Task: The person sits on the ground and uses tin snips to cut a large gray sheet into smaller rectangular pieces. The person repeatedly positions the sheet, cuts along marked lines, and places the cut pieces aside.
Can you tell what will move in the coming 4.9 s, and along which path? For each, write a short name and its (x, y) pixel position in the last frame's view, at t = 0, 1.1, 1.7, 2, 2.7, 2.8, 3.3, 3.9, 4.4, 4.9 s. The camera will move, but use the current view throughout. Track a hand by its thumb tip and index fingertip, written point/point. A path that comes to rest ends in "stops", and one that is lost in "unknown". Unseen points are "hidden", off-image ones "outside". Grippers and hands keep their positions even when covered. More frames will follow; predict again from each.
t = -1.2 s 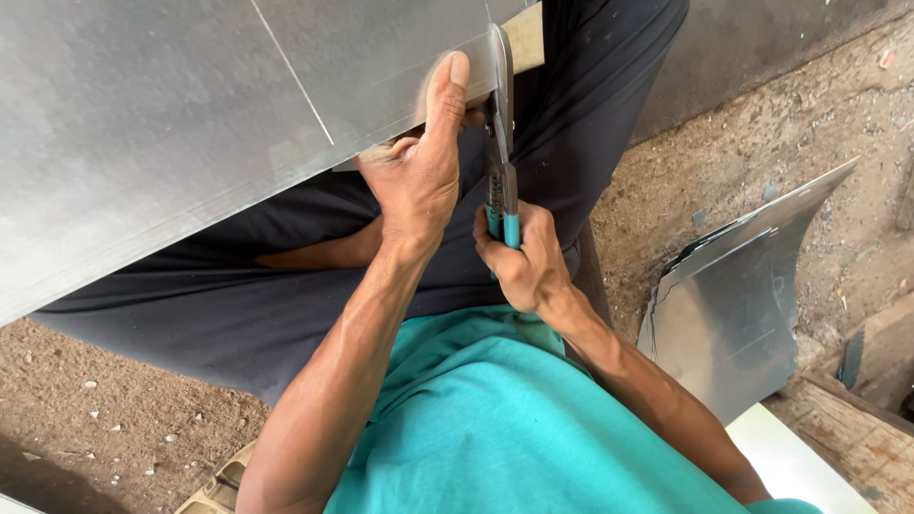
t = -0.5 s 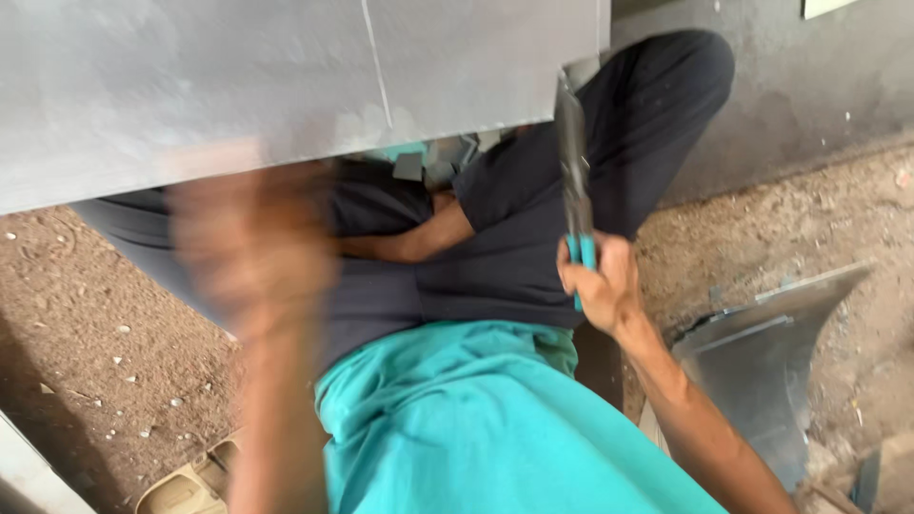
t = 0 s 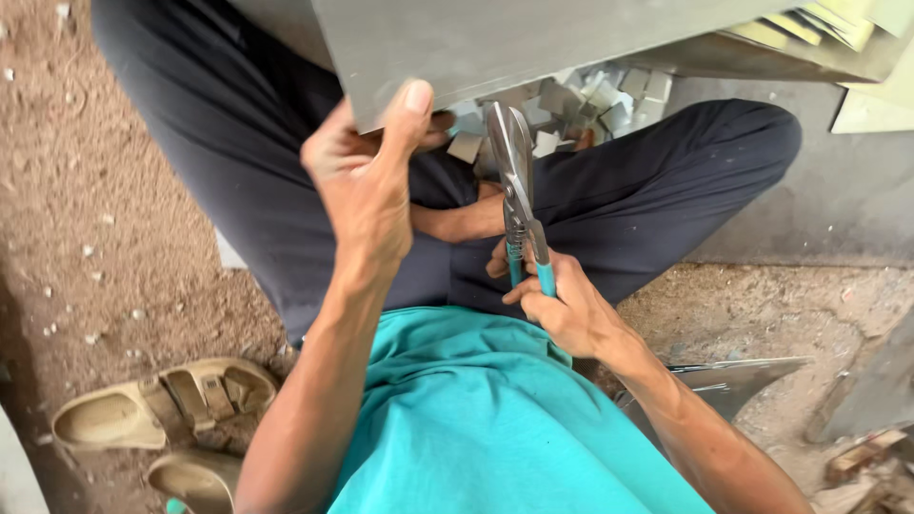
tin snips with teal handles: (518, 204) (457, 180) (635, 235) (633, 231) (644, 236) (611, 240) (513, 221) (484, 192) (616, 248) (646, 221)
large gray metal sheet: (521, 36) (499, 49) (474, 69) (464, 68) (445, 49) (478, 50) (564, 70) (556, 72) (521, 51) (462, 42)
left hand: (404, 100)/(411, 97) outside/(347, 49) (604, 168)/(593, 158) (592, 173)/(583, 166) (604, 175)/(593, 168) (484, 134)/(482, 124) (407, 139)/(412, 126) (425, 133)/(426, 130) (541, 104)/(527, 137) (615, 156)/(608, 144)
right hand: (529, 298)/(501, 263) (500, 276)/(479, 266) (563, 326)/(546, 274) (566, 321)/(546, 292) (589, 313)/(583, 308) (581, 312)/(574, 310) (521, 320)/(492, 281) (504, 293)/(496, 288) (576, 326)/(552, 280) (560, 309)/(553, 255)

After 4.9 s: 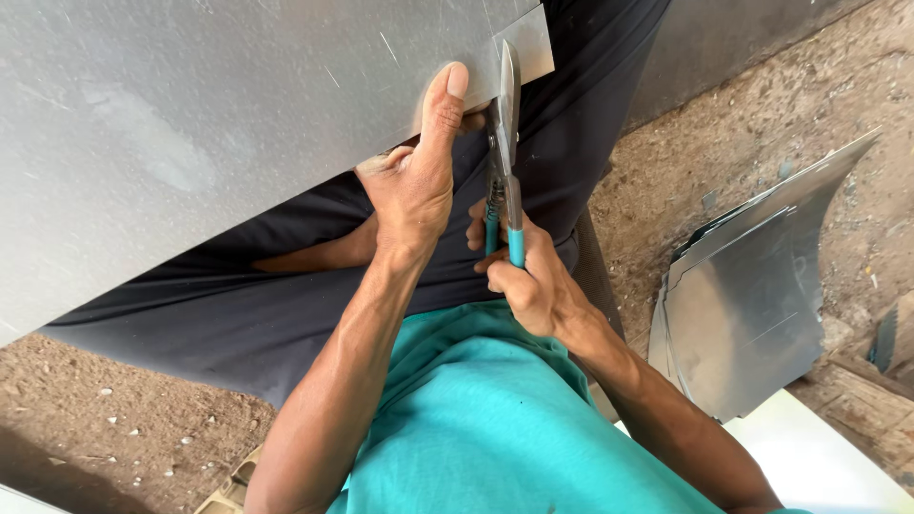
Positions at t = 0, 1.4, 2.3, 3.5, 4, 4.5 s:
tin snips with teal handles: (506, 164) (486, 238) stops
large gray metal sheet: (214, 107) outside (779, 326) (896, 317) hidden hidden
left hand: (456, 99)/(453, 82) outside (688, 301)/(679, 274) (643, 19)/outside (628, 2)/outside unknown
right hand: (496, 275)/(472, 219) (458, 57)/(442, 50) (781, 282)/(803, 273) (787, 120)/(787, 102) unknown

